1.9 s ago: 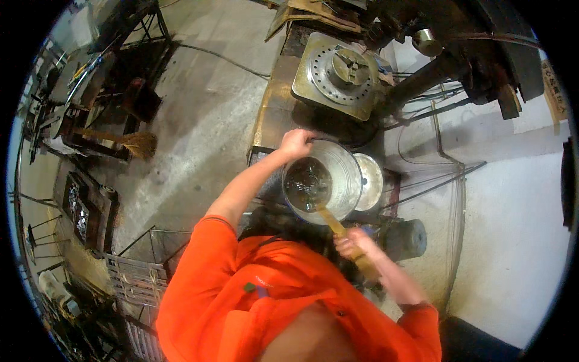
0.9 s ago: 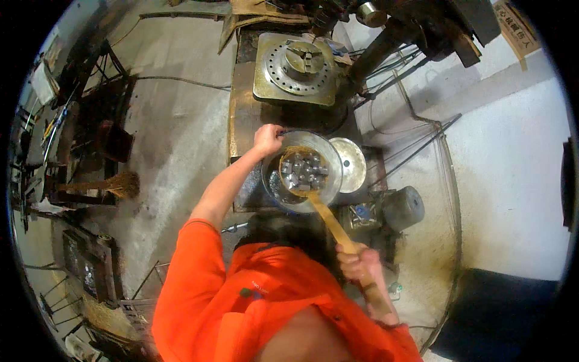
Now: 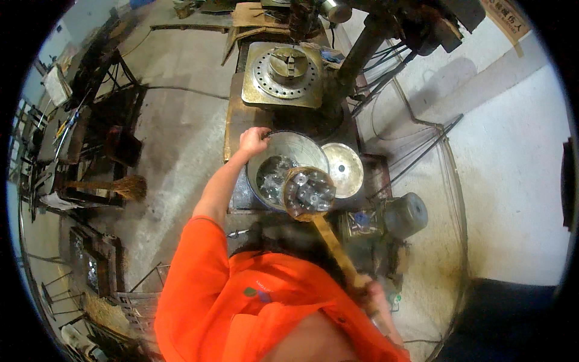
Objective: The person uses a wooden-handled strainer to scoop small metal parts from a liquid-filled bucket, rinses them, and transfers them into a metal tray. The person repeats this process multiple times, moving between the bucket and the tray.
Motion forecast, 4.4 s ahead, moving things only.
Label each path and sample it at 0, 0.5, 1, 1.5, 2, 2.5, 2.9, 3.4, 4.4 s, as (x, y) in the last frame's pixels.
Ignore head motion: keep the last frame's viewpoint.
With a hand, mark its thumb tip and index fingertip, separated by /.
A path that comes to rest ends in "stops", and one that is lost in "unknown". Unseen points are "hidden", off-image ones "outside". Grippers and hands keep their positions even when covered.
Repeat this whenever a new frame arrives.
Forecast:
right hand: (369, 287)/(348, 280) (356, 280)/(340, 274) (350, 285)/(340, 275) (372, 279)/(348, 276) (363, 277)/(343, 276) (357, 278)/(339, 275) (359, 277)/(341, 274) (360, 276)/(340, 274) (354, 275)/(338, 274)

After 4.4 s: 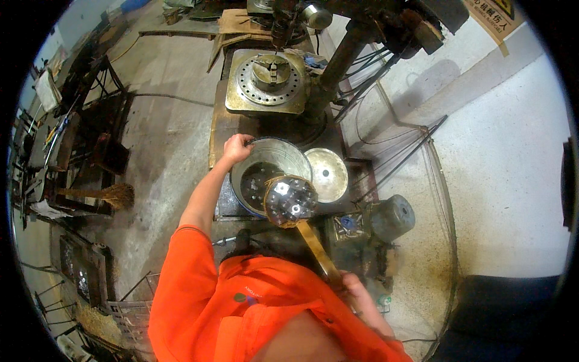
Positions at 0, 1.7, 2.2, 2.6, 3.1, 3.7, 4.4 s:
wooden-handled strainer: (304, 228) (303, 227) (299, 222) (317, 209) (315, 204) (317, 202) (328, 197)
batch of small metal parts: (290, 200) (291, 201) (284, 191) (291, 172) (290, 169) (292, 165) (290, 162)
left hand: (252, 146)/(252, 139) (254, 147)/(254, 140) (257, 146)/(254, 139) (202, 185)/(202, 181) (197, 235)/(196, 228) (195, 234)/(196, 230) (194, 268)/(193, 264)
right hand: (341, 278)/(325, 278) (344, 276)/(324, 271) (349, 264)/(326, 260) (384, 260)/(358, 254) (389, 256)/(361, 249) (396, 258)/(363, 251) (405, 237)/(374, 234)

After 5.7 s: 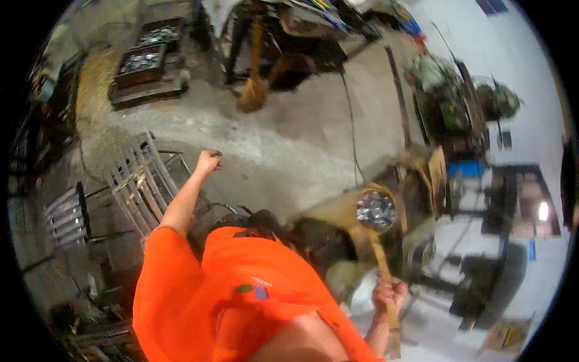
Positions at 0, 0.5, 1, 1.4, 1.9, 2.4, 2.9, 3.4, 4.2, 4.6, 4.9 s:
wooden-handled strainer: (377, 244) (297, 103) (241, 41) (211, 27) (176, 11) (166, 26) (160, 20) (127, 40) (52, 163) (50, 195) (91, 235)
batch of small metal parts: (375, 210) (276, 91) (225, 44) (202, 38) (175, 19) (161, 39) (160, 41) (160, 41) hidden hidden hidden
left hand: (218, 160)/(221, 154) (136, 161)/(136, 158) (122, 167)/(121, 167) (103, 127)/(104, 128) (109, 148)/(109, 151) (132, 140)/(134, 143) (126, 123)/(126, 128) (142, 119)/(141, 123) (240, 168)/(236, 172) (274, 157)/(271, 163) (298, 186)/(295, 191)
right hand: (402, 286)/(387, 275) (327, 111)/(313, 114) (263, 38)/(255, 43) (222, 16)/(217, 21) (179, 12)/(181, 12) (170, 32)/(173, 31) (166, 28)/(171, 26) (143, 38)/(142, 39) (82, 124)/(81, 125) (77, 171)/(76, 168) (99, 198)/(95, 196)

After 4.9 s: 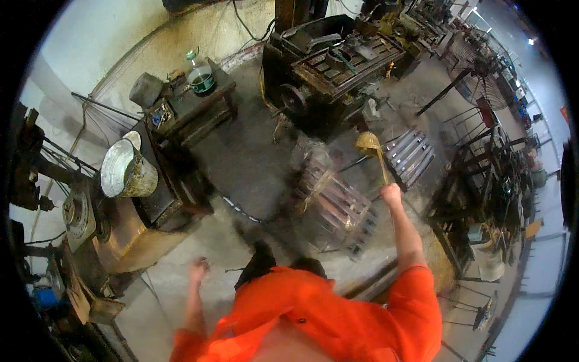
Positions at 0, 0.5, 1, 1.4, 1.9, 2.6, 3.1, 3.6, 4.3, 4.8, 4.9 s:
wooden-handled strainer: (379, 158) (322, 162) (317, 164) (214, 109) (119, 168) (138, 171) (124, 176) (140, 174) (127, 176) stops
left hand: (205, 264)/(206, 259) (198, 279)/(199, 274) (195, 271)/(195, 267) (161, 245)/(161, 241) (123, 194)/(125, 198) (123, 193)/(123, 193) (121, 191)/(122, 190) (120, 194)/(120, 196) (124, 194)/(126, 195) stops
right hand: (379, 191)/(384, 191) (341, 174)/(344, 173) (334, 166)/(337, 163) (245, 139)/(237, 137) (138, 162)/(134, 165) (155, 180)/(156, 176) (131, 177)/(131, 175) (155, 173)/(153, 171) (134, 178)/(134, 176) (129, 176)/(128, 174) (132, 174)/(131, 171)

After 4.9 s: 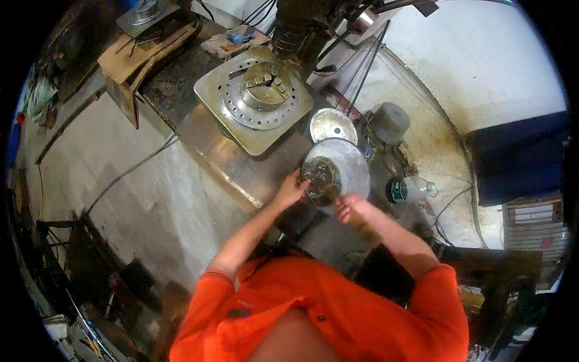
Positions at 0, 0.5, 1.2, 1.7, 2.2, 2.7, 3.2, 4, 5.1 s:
wooden-handled strainer: (335, 195) (337, 201) (363, 211) (362, 209) (380, 208) (407, 197) (426, 207) (429, 199) (436, 196)
small square metal part: hidden hidden (347, 175) (347, 178) (360, 178) (386, 171) (396, 178) (402, 179) (410, 176)
left hand: (310, 181)/(306, 175) (305, 180)/(299, 170) (306, 181)/(301, 170) (319, 177)/(319, 164) (343, 188)/(342, 176) (315, 201)/(311, 190) (264, 234)/(260, 225) (276, 230)/(269, 221) (287, 222)/(281, 213)
right hand: (338, 206)/(341, 205) (355, 218)/(357, 215) (382, 248)/(380, 238) (373, 247)/(374, 241) (388, 246)/(390, 242) (428, 242)/(429, 234) (453, 245)/(453, 239) (455, 235)/(452, 226) (459, 229)/(455, 224)

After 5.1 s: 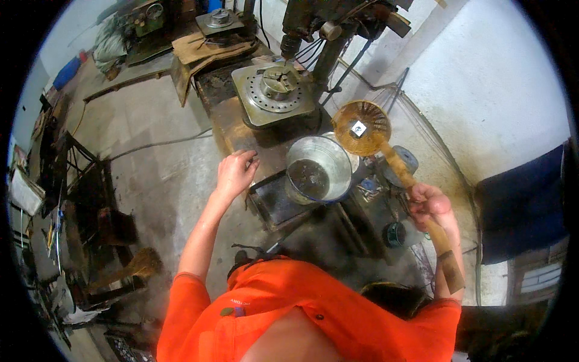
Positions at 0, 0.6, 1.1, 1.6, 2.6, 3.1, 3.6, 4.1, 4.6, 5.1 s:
wooden-handled strainer: (391, 157) (350, 184) (354, 183) (354, 181) (346, 190) (374, 173) (373, 232) (342, 247) (362, 234) (396, 212)
small square metal part: (358, 129) (325, 156) hidden hidden (253, 158) (222, 164) hidden hidden hidden hidden
left hand: (256, 162)/(255, 154) (320, 162)/(320, 152) (330, 162)/(331, 152) (334, 156)/(331, 147) (254, 157)/(252, 151) (222, 162)/(220, 159) (174, 210)/(172, 213) (164, 212)/(159, 217) (166, 223)/(164, 233) (153, 226)/(148, 229)
right hand: (424, 202)/(421, 200) (371, 225)/(370, 220) (360, 235)/(361, 229) (351, 233)/(354, 229) (337, 234)/(342, 233) (368, 218)/(372, 217) (361, 244)/(361, 245) (339, 260)/(340, 263) (360, 263)/(359, 263) (380, 227)/(379, 229)

